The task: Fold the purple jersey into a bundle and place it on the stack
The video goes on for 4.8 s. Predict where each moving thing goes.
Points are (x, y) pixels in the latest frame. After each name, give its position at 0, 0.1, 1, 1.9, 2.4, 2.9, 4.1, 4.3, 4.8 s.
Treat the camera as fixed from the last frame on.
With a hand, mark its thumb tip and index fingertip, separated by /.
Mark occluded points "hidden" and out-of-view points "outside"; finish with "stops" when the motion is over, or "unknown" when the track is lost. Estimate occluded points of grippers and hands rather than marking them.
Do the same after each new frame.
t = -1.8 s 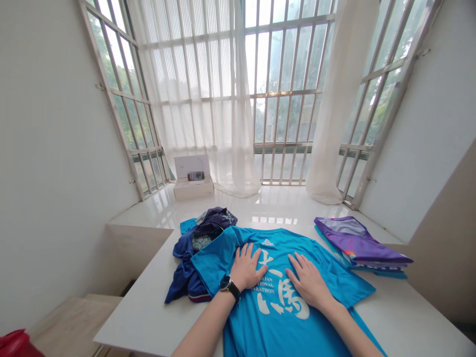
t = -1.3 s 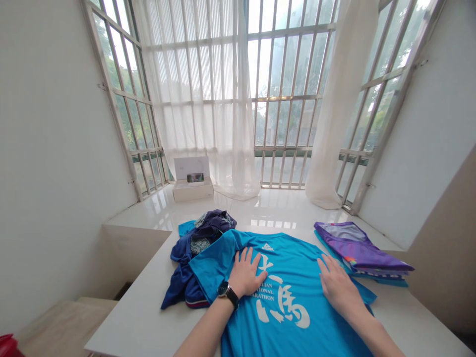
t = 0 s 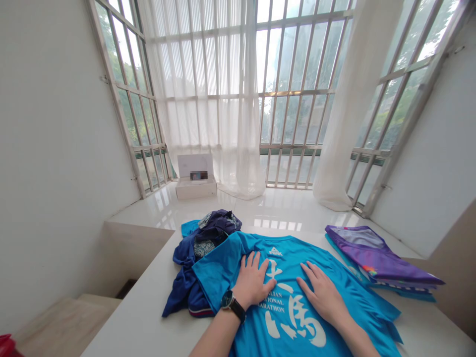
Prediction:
turquoise marathon T-shirt: (292, 309) (292, 309) (292, 309) (293, 311) (292, 310) (293, 312) (293, 312) (293, 312) (295, 318)
left hand: (277, 280)/(269, 259) (277, 280)/(269, 260) (275, 281)/(269, 260) (210, 262)/(204, 261) (226, 259)/(238, 261) (224, 253)/(218, 229) (217, 256)/(212, 232) (250, 282)/(252, 260) (280, 314)/(271, 285)
right hand: (299, 278)/(301, 265) (299, 278)/(302, 265) (299, 278)/(301, 265) (300, 278)/(302, 265) (300, 278)/(302, 265) (300, 279)/(302, 265) (308, 284)/(309, 270) (337, 287)/(333, 274) (387, 330)/(376, 313)

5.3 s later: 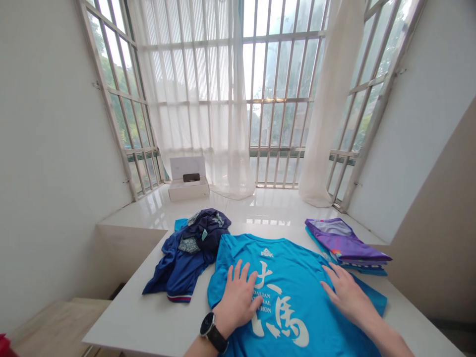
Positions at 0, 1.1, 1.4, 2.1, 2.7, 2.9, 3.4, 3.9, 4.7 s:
turquoise marathon T-shirt: (279, 309) (277, 310) (277, 310) (277, 310) (277, 310) (278, 311) (278, 309) (275, 281) (275, 272)
left hand: (262, 297)/(257, 274) (190, 246)/(191, 245) (197, 252)/(196, 242) unknown
right hand: (322, 282)/(323, 268) (296, 283)/(299, 266) (295, 283)/(299, 267) unknown

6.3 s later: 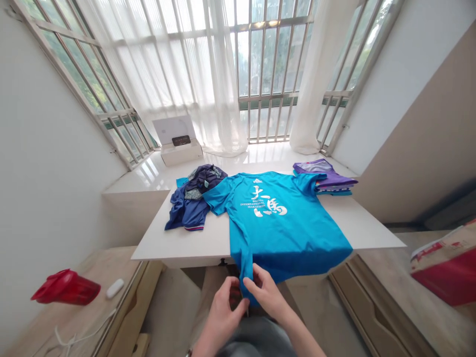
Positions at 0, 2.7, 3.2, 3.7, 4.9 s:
turquoise marathon T-shirt: (273, 215) (273, 208) (272, 203) stops
right hand: (243, 276)/(246, 281) (235, 172)/(238, 172) (238, 179)/(243, 180) (235, 176)/(237, 178) (248, 174)/(253, 178)

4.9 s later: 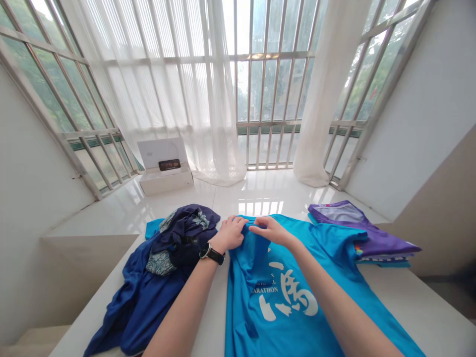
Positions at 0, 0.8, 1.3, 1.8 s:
left hand: (240, 233)/(248, 223) (239, 222)/(237, 223) (238, 224)/(234, 225) (232, 222)/(229, 223)
right hand: (249, 227)/(257, 231) (259, 226)/(263, 228) (261, 233)/(260, 229) (257, 232)/(258, 228)

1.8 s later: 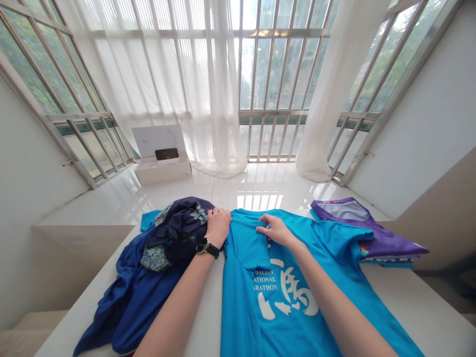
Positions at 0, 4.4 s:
turquoise marathon T-shirt: (287, 291) (311, 355)
left hand: (231, 217)/(228, 217) outside
right hand: (257, 228)/(258, 222) outside

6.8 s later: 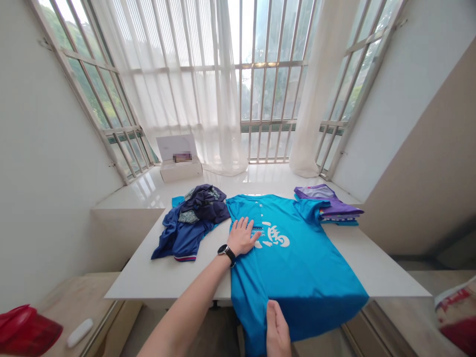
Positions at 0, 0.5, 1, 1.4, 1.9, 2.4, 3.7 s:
turquoise marathon T-shirt: (279, 246) (279, 248) (279, 244) (279, 244) (278, 239) (277, 239) (272, 239)
right hand: (267, 302)/(262, 306) (243, 334)/(241, 319) (328, 278)/(319, 281) (308, 227)/(307, 223) (304, 227)/(303, 216) (292, 237)/(285, 225) (305, 233)/(304, 229)

